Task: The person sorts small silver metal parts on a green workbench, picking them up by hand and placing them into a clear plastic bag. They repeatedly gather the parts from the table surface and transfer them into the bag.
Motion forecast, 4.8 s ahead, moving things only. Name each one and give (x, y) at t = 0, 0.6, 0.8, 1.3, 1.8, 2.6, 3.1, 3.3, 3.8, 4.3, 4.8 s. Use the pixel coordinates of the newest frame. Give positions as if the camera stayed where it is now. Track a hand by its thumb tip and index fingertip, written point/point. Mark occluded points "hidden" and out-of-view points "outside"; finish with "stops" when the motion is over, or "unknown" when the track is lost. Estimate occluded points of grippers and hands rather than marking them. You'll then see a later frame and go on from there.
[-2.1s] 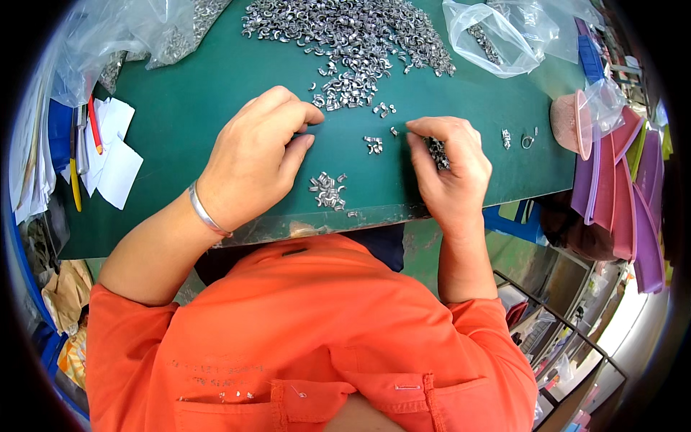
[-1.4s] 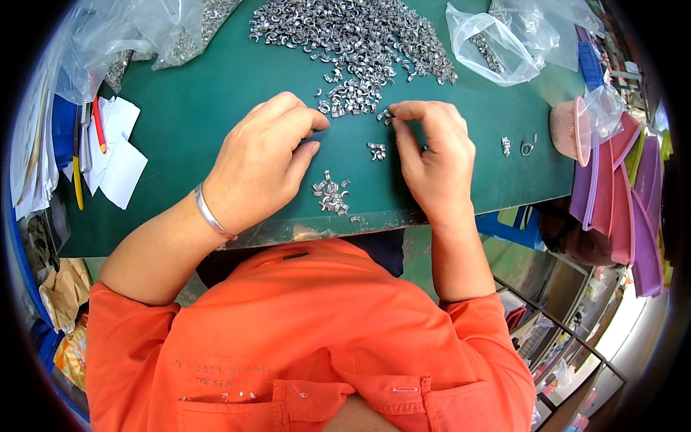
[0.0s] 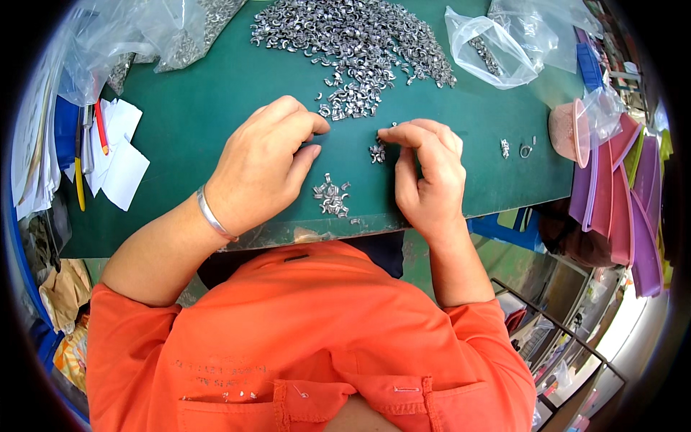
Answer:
tiny silver double-ring part: (394, 124) (394, 124) (395, 118) (330, 100) (254, 87) stops
small bunch of curved silver parts: hidden hidden hidden (352, 106) (384, 121) stops
left hand: (306, 146)/(321, 129) (338, 149)/(353, 143) (379, 131)/(387, 124) (255, 89)/(259, 81) (314, 136)/(330, 127) (324, 158)/(340, 155) (302, 144)/(310, 141) (312, 152)/(318, 149) (311, 156)/(317, 148) (272, 100)/(275, 87) (316, 175)/(322, 172)
right hand: (404, 149)/(390, 131) (430, 156)/(435, 145) (435, 158)/(443, 148) (360, 160)/(344, 133) (387, 170)/(369, 149) (364, 185)/(357, 179) (361, 138)/(357, 133) (360, 146)/(356, 142) (344, 155)/(347, 155) (329, 112)/(322, 106) (407, 146)/(405, 138)

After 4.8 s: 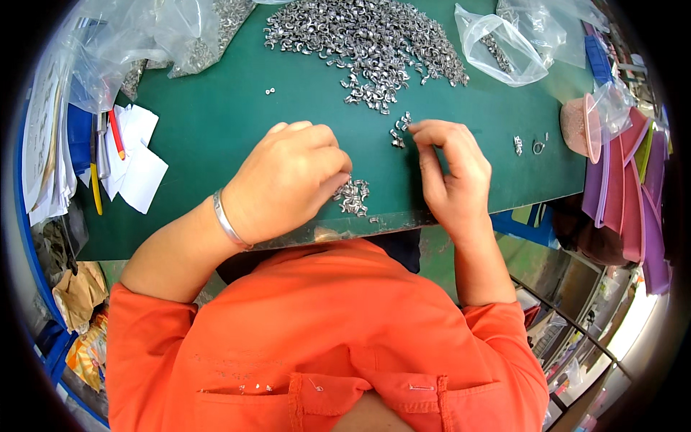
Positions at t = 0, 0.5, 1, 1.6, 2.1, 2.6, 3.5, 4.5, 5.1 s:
small curved silver part: hidden (380, 163) (381, 161) (378, 162) (378, 162) (363, 180) hidden hidden hidden
left hand: (333, 175)/(339, 172) (336, 163)/(339, 159) stops
right hand: (421, 144)/(419, 137) (402, 154)/(404, 153) (390, 167)/(399, 167) (438, 156)/(444, 156) (419, 164)/(425, 162) (374, 185)/(375, 179) (414, 145)/(410, 139) (414, 142)/(416, 139) (415, 124)/(417, 120)

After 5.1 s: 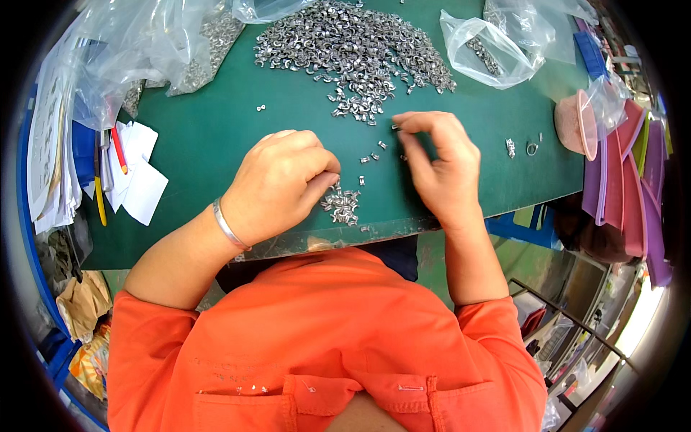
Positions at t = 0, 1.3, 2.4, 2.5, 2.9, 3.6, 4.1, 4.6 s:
small bunch of curved silver parts: hidden hidden hidden hidden hidden (368, 108) (370, 130) (373, 138)
right hand: (404, 133)/(405, 129) (400, 147)/(379, 122) (377, 186)/(367, 180) (382, 176)/(372, 169) (380, 154)/(357, 132) (391, 165)/(380, 156) (391, 147)/(366, 125) (419, 152)/(407, 139)

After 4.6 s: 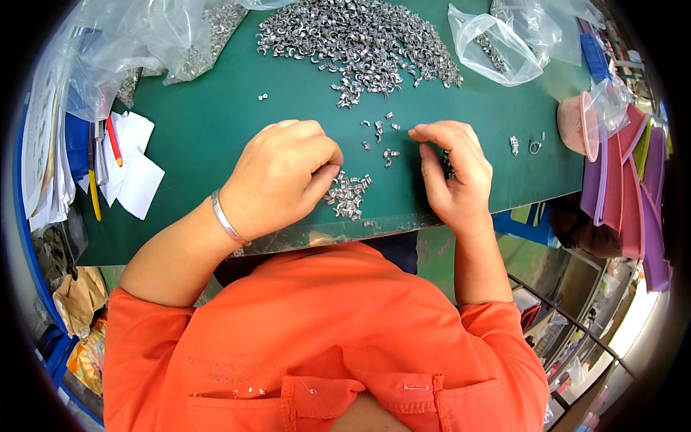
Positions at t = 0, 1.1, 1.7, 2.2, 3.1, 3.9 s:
right hand: (424, 146)/(414, 133) (384, 176)/(384, 170) (392, 135)/(395, 130) (378, 149)/(382, 144) (407, 158)/(410, 154) (363, 157)/(361, 145)

